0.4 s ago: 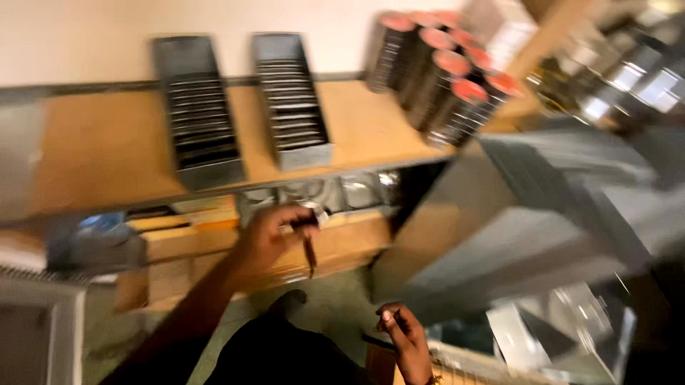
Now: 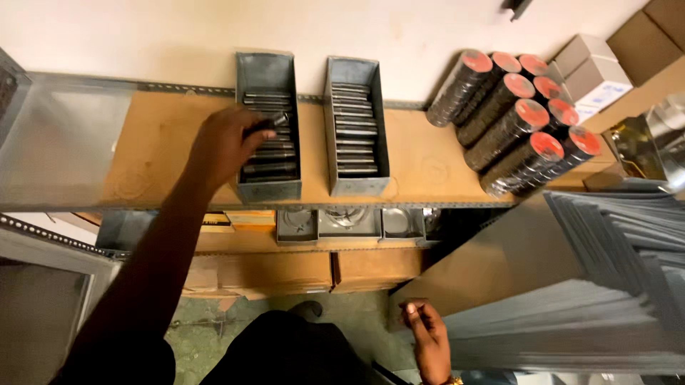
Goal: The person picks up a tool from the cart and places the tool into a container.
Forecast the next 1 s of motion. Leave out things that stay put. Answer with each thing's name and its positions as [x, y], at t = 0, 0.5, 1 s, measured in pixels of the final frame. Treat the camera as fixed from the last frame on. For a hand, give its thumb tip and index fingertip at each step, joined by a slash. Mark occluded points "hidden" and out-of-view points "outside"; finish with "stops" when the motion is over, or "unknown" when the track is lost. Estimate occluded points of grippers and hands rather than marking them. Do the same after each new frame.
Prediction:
left hand: [274, 136]/[268, 126] [279, 140]/[269, 143] [291, 183]/[297, 181]
right hand: [411, 308]/[402, 312] [412, 285]/[402, 289] [400, 306]/[389, 308]

